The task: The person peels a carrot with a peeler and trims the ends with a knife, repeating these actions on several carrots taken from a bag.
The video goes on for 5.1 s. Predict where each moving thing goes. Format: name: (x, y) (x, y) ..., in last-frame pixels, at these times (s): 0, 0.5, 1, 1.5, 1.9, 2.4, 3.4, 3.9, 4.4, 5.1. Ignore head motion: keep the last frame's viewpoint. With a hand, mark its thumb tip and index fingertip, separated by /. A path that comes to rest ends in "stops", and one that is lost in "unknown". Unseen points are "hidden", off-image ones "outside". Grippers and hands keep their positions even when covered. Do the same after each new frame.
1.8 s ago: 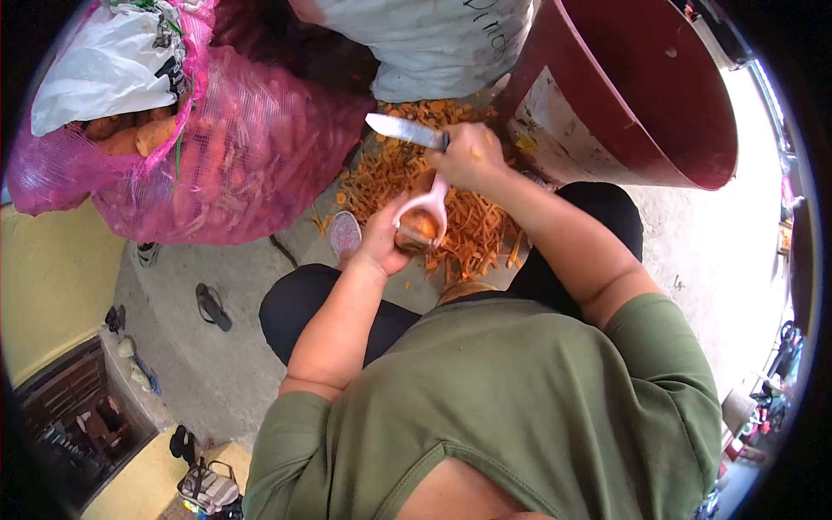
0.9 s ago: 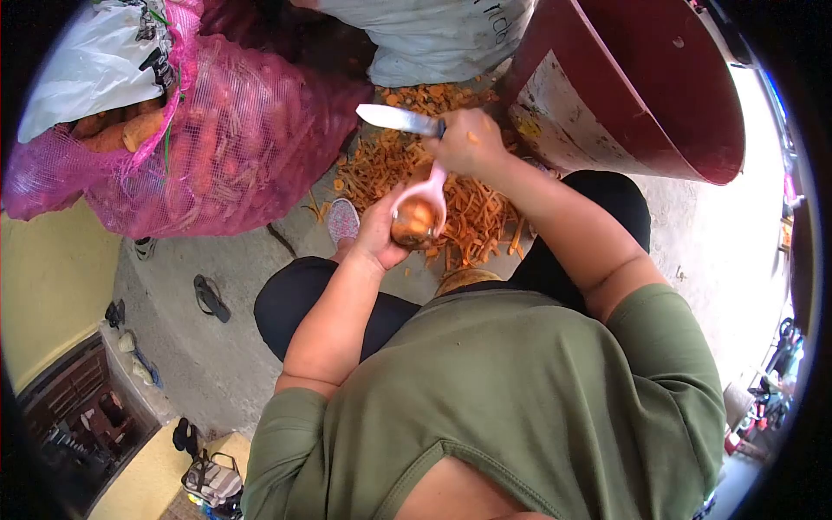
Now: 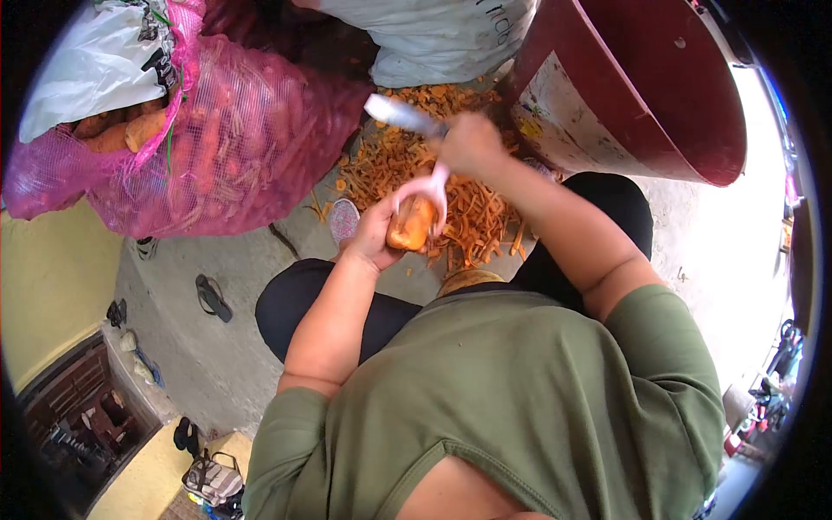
pink Y-shaped peeler: (430, 188) (460, 130) (427, 174) (424, 194) (445, 145) (421, 214) (424, 211) (428, 198) (446, 143) (421, 222)
black-handled knife: (415, 120) (414, 109) (414, 99) (409, 117) (443, 75) (396, 149) (401, 143) (404, 131) (440, 78) (395, 152)
left hand: (396, 187)/(428, 193) (400, 190)/(431, 196) (388, 184)/(414, 181) (398, 182)/(423, 186) (402, 189)/(426, 197) (397, 186)/(421, 189) (401, 181)/(428, 189) (405, 191)/(426, 194) (405, 190)/(430, 197) (399, 183)/(424, 189)
right hand: (437, 141)/(449, 136) (469, 102)/(484, 102) (431, 129)/(447, 125) (429, 142)/(440, 139) (456, 106)/(477, 110) (418, 160)/(432, 151) (418, 161)/(430, 149) (429, 152)/(441, 141) (459, 107)/(471, 102) (419, 165)/(428, 153)

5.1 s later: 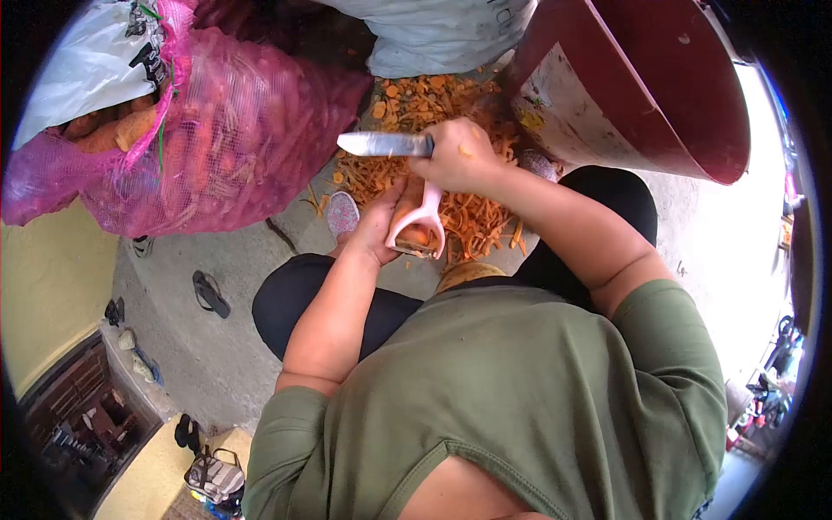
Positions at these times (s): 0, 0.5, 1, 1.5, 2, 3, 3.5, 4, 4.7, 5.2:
large orange carrot: (415, 218) (416, 224) (414, 213) (414, 214) (414, 212) (413, 213) hidden hidden hidden (411, 132)
pink Y-shaped peeler: (422, 217) (432, 191) (446, 144) (464, 115) (461, 120) (425, 190) (446, 147) (491, 140) (468, 138) (448, 137)
black-handled knife: (395, 144) (405, 123) (435, 78) (485, 60) (470, 55) (407, 116) (455, 101) (482, 94) (451, 98) hidden
left hand: (399, 177)/(425, 183) (405, 183)/(431, 189) (404, 182)/(429, 192) (403, 183)/(431, 191) (403, 181)/(428, 187) (400, 177)/(427, 183) (400, 180)/(411, 179) (391, 176)/(398, 181) (361, 163)/(370, 164) (379, 166)/(376, 160)
right hand: (420, 158)/(429, 145) (433, 144)/(442, 134) (457, 100)/(470, 99) (472, 89)/(484, 85) (469, 89)/(481, 88) (428, 139)/(440, 135) (464, 117)/(477, 117) (500, 111)/(506, 104) (466, 90)/(467, 89) (407, 122)/(420, 126)

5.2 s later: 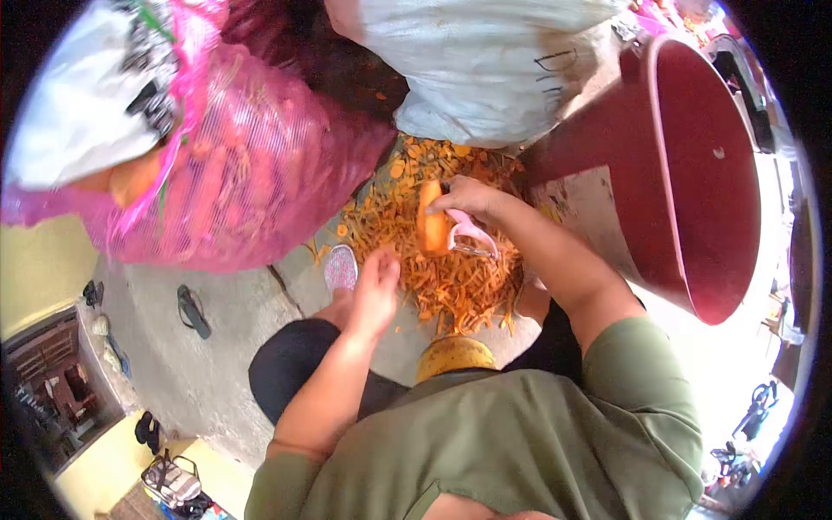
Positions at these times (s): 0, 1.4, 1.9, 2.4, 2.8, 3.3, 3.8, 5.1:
large orange carrot: (432, 217) (427, 319) (434, 339) (440, 316) (439, 333) (437, 332) (423, 302) (424, 292)
pink Y-shaped peeler: (468, 230) (453, 308) (470, 251) (455, 312) (483, 249) (473, 283) (487, 354) (525, 311)
black-handled knife: hidden hidden (490, 161) (455, 226) (507, 163) (474, 193) (445, 292) (484, 251)
left hand: (397, 264)/(394, 252) (413, 292)/(441, 296) (433, 324)/(458, 318) (426, 298)/(450, 299) (431, 307)/(454, 315) (426, 302)/(450, 308) (442, 319)/(434, 287) (423, 307)/(413, 280)
right hand: (430, 208)/(441, 210) (438, 258)/(478, 255) (476, 203)/(517, 208) (443, 260)/(485, 261) (499, 193)/(534, 206) (466, 234)/(502, 225) (459, 319)/(478, 319) (474, 291)/(489, 297)

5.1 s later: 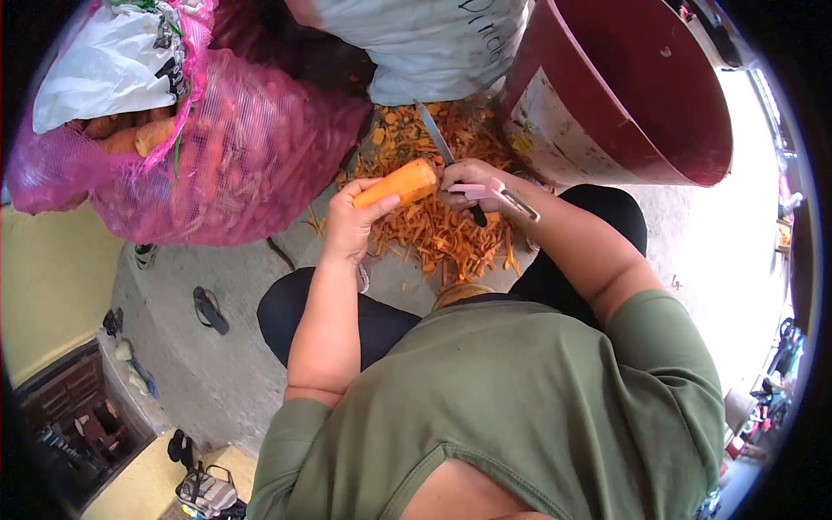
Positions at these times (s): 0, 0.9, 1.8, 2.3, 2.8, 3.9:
large orange carrot: (395, 188) (405, 216) (402, 208) (404, 211) (403, 217) (408, 200)
pink Y-shaped peeler: (494, 194) (454, 191) (482, 240) (483, 241) (483, 246) (490, 214)
black-handled knife: (441, 146) (476, 121) (411, 190) (418, 195) (425, 197) (445, 160)
left hand: (395, 199)/(385, 182) (417, 218)/(423, 194) (420, 216)/(415, 197) (422, 221)/(419, 200) (420, 229)/(416, 219) (428, 214)/(417, 188)
right hand: (442, 183)/(456, 186) (456, 136)/(479, 163) (426, 212)/(452, 214) (436, 221)/(456, 212) (446, 214)/(463, 210) (464, 190)/(476, 183)

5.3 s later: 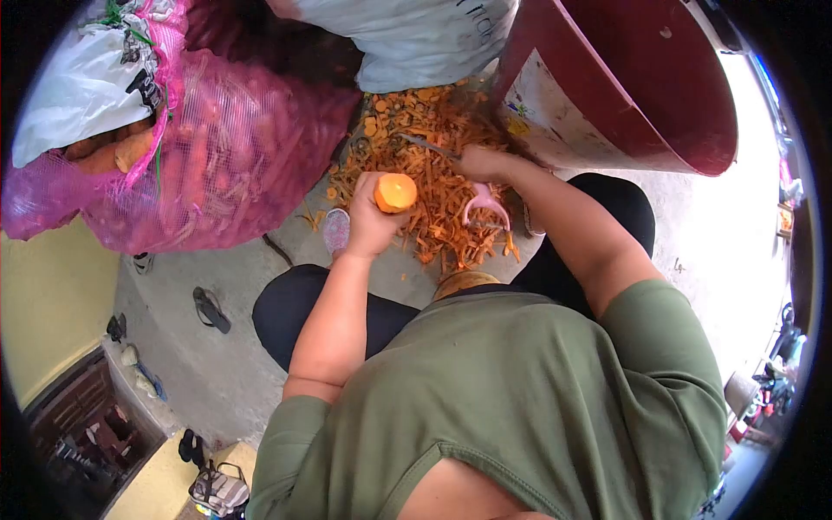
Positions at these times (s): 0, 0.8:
pink Y-shaped peeler: (484, 203) (478, 232)
black-handled knife: (435, 148) (410, 181)
right hand: (456, 184)/(468, 175) (432, 197)/(447, 190)

